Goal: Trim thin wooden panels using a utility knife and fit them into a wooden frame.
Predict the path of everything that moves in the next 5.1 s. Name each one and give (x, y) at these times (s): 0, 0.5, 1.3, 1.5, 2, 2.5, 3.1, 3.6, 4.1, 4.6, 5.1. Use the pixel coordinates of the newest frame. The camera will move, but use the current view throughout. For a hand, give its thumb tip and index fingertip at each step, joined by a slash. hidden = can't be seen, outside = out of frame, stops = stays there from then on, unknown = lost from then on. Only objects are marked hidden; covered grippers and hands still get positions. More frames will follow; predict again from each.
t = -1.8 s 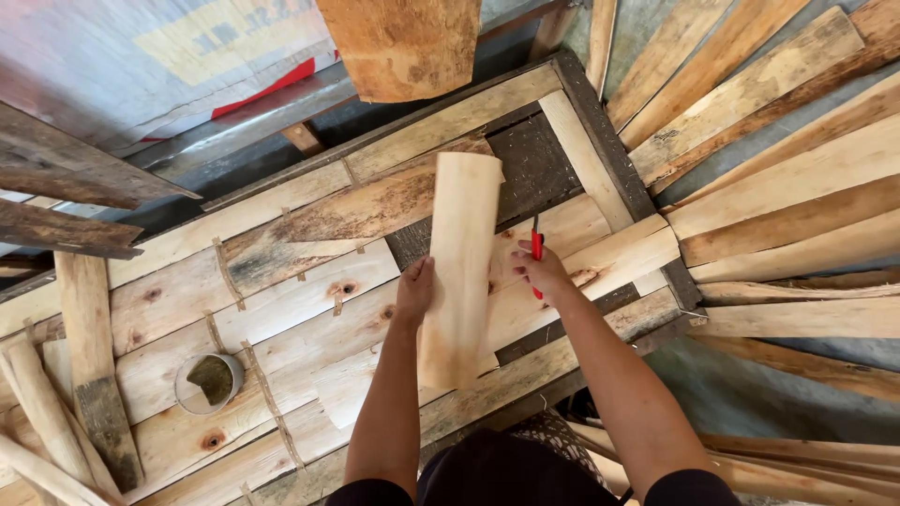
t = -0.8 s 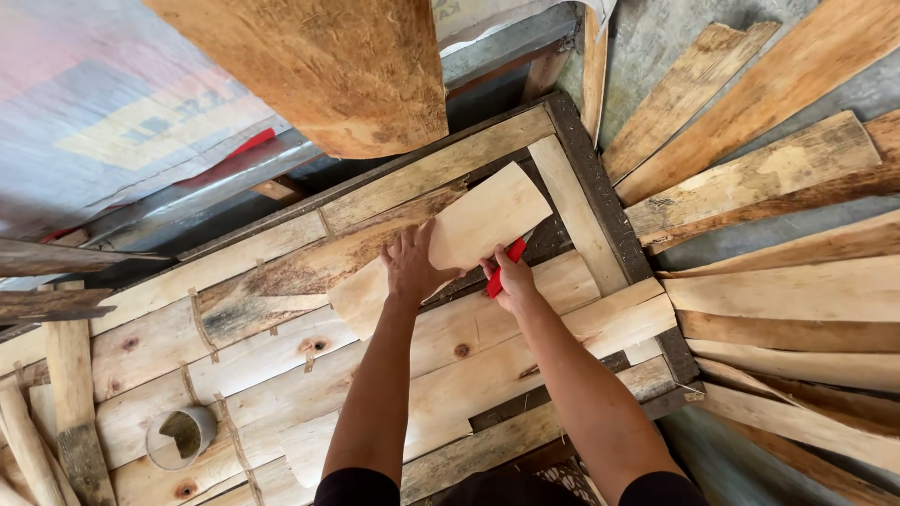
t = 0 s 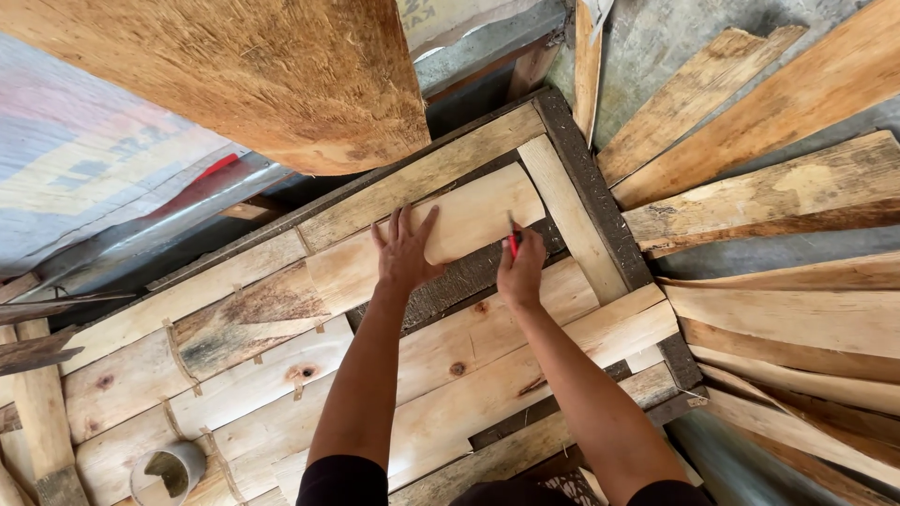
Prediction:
red utility knife: (513, 242) (486, 232) (482, 232) (489, 228) (506, 218) (502, 223) (501, 224) (500, 226) (507, 217) stops
left hand: (446, 276)/(435, 206) (448, 270)/(433, 201) (449, 263)/(433, 206) (449, 264)/(433, 207) (446, 265)/(431, 208) (457, 261)/(430, 208) (458, 248)/(431, 207) (461, 249)/(433, 208) (452, 243)/(432, 209) stops
right hand: (510, 239)/(518, 230) (486, 238)/(495, 207) (488, 243)/(492, 208) (492, 237)/(496, 206) (508, 220)/(507, 199) (503, 228)/(508, 196) (502, 230)/(507, 197) (501, 229)/(507, 197) (505, 223)/(511, 197) stops

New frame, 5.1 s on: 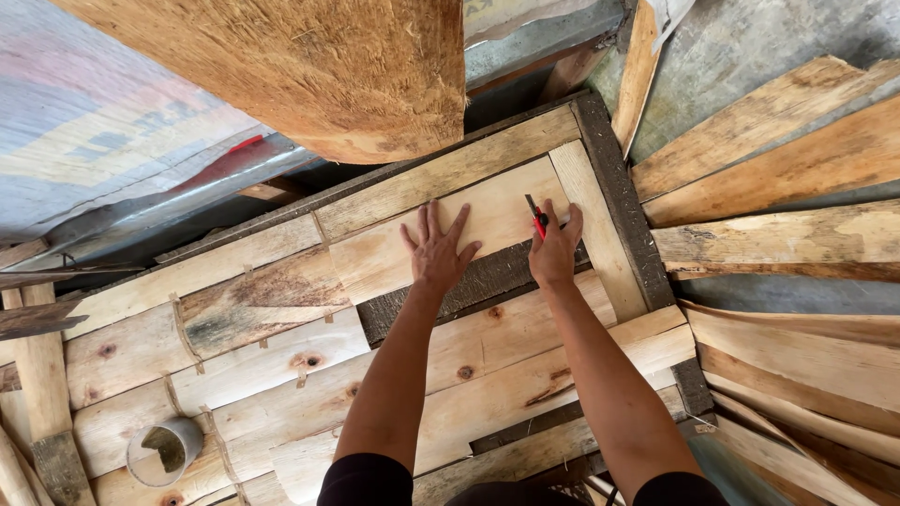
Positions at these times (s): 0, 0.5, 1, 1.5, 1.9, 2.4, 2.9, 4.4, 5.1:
left hand: (483, 242)/(466, 204) (485, 242)/(466, 205) (483, 240)/(468, 204) (485, 242)/(467, 205) (484, 243)/(468, 207) (484, 244)/(469, 207) (490, 282)/(471, 209) (487, 271)/(484, 211) (492, 269)/(486, 208)
right hand: (537, 230)/(549, 201) (538, 230)/(551, 201) (538, 231)/(554, 200) (540, 231)/(555, 200) (542, 233)/(556, 201) (542, 234)/(555, 203) (544, 234)/(558, 203) (545, 236)/(562, 208) (540, 247)/(561, 217)

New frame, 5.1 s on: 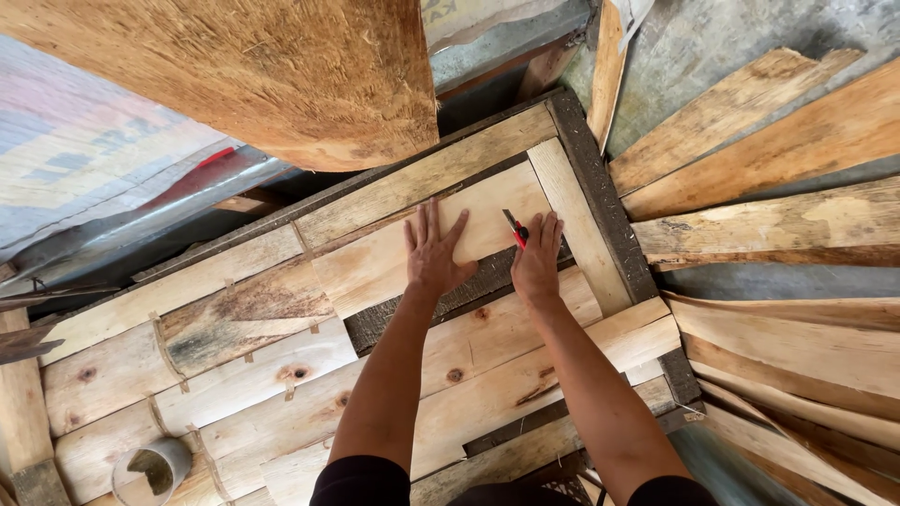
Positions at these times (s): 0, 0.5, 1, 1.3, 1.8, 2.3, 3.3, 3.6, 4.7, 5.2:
red utility knife: (517, 233) (522, 236) (530, 228) (535, 231) (538, 231) (542, 226) (538, 226) (533, 229) (484, 205) (480, 211)
left hand: (475, 270)/(465, 209) (479, 245)/(467, 211) (488, 259)/(470, 207) (483, 245)/(458, 201) (477, 242)/(460, 201) (487, 266)/(464, 204) (490, 248)/(477, 202) (489, 235)/(480, 199) (478, 236)/(458, 197) (474, 236)/(459, 199)
right hand: (522, 245)/(540, 214) (525, 248)/(541, 215) (537, 242)/(546, 212) (541, 245)/(548, 214) (542, 245)/(549, 212) (544, 238)/(549, 213) (543, 243)/(552, 208) (538, 244)/(550, 208) (489, 224)/(493, 193) (484, 233)/(492, 198)

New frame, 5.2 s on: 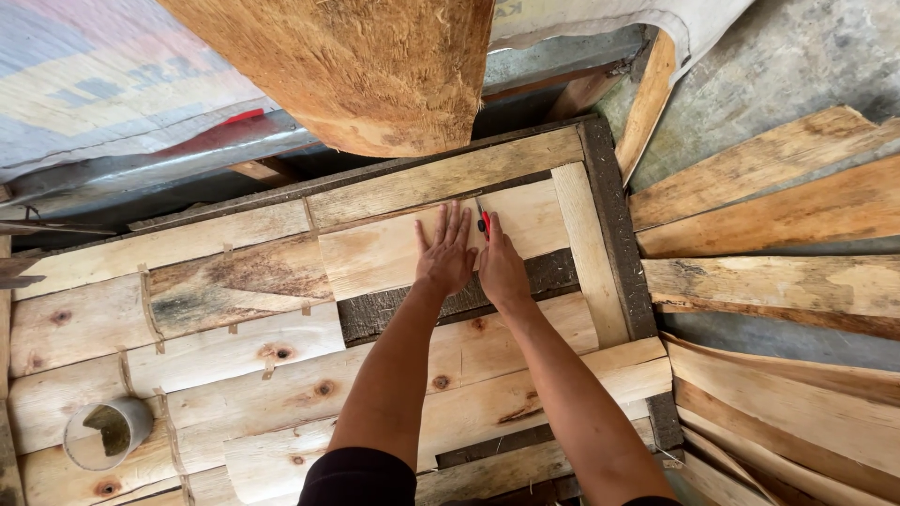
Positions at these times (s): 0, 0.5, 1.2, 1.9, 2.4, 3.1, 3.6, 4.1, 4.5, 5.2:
red utility knife: (485, 224) (485, 223) (483, 220) (481, 223) (480, 227) (483, 243) (484, 248) (488, 260) (490, 270) (505, 293)
right hand: (485, 246)/(499, 213) (484, 246)/(498, 212) (483, 247)/(498, 209) (480, 248)/(495, 209) (483, 252)/(495, 213) (485, 271)/(498, 232) (485, 276)/(497, 235) (488, 290)/(502, 250) (492, 305)/(506, 262) (505, 321)/(519, 283)

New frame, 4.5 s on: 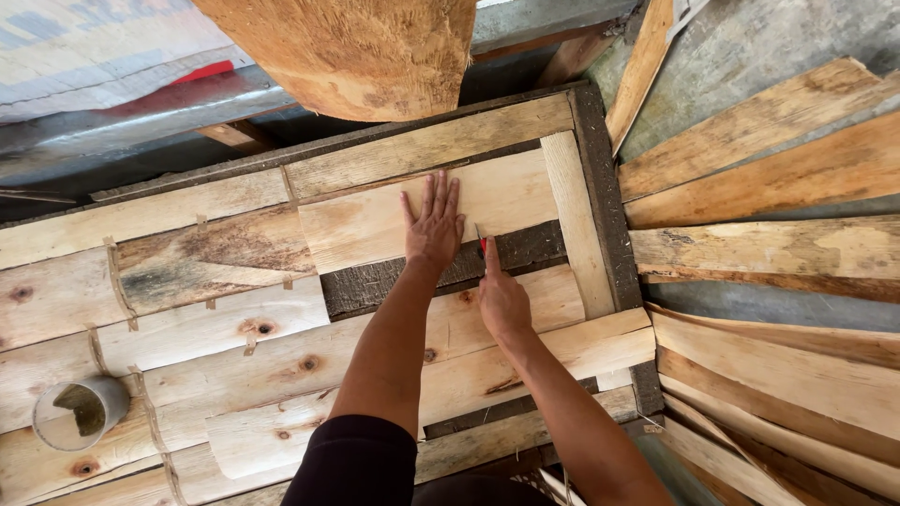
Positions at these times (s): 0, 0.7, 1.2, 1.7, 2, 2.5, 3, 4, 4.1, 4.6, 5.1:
pale thin wooden veneer panel: (429, 212) (434, 211) (437, 213) (432, 234) (397, 286) (375, 290) (373, 290) (363, 277) (359, 271) (358, 241) (355, 242)
red utility knife: (482, 246) (497, 269) (523, 266) (539, 278) (518, 291) (449, 309) (449, 318) (499, 226) (495, 216) (494, 192) (400, 234)
left hand: (462, 214)/(455, 179) (470, 215)/(460, 176) (471, 252)/(470, 177) (493, 211)/(471, 178) (442, 245)/(424, 249) (404, 251)/(389, 251) (402, 253)/(393, 249) (419, 308)/(385, 247) (416, 294)/(381, 241) (389, 253)/(383, 219) (389, 251)/(378, 218)
right hand: (484, 281)/(498, 237) (498, 296)/(512, 258) (521, 287)/(534, 253) (535, 297)/(549, 264) (517, 306)/(523, 276) (458, 320)/(464, 318) (459, 334)/(460, 325) (491, 242)/(487, 247) (488, 228)/(485, 234) (488, 206)/(494, 210) (408, 257)/(409, 218)

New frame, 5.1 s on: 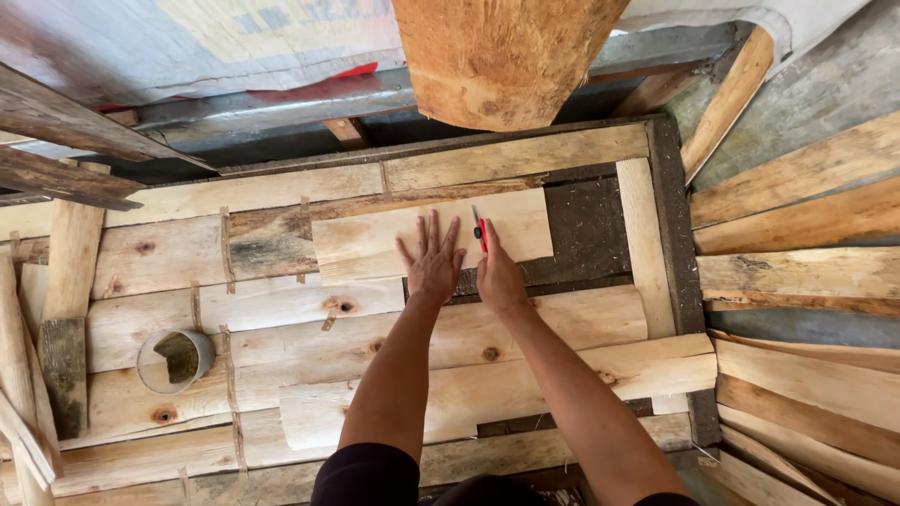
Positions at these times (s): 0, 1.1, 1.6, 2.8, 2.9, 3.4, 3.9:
red utility knife: (480, 232) (471, 226) (471, 232) (476, 268) (478, 268) (479, 283) (489, 289)
right hand: (483, 254)/(490, 218) (473, 255)/(481, 214) (473, 262)/(481, 221) (480, 304)/(485, 257) (481, 307)/(487, 262) (481, 317)/(489, 273) (491, 322)/(501, 278)

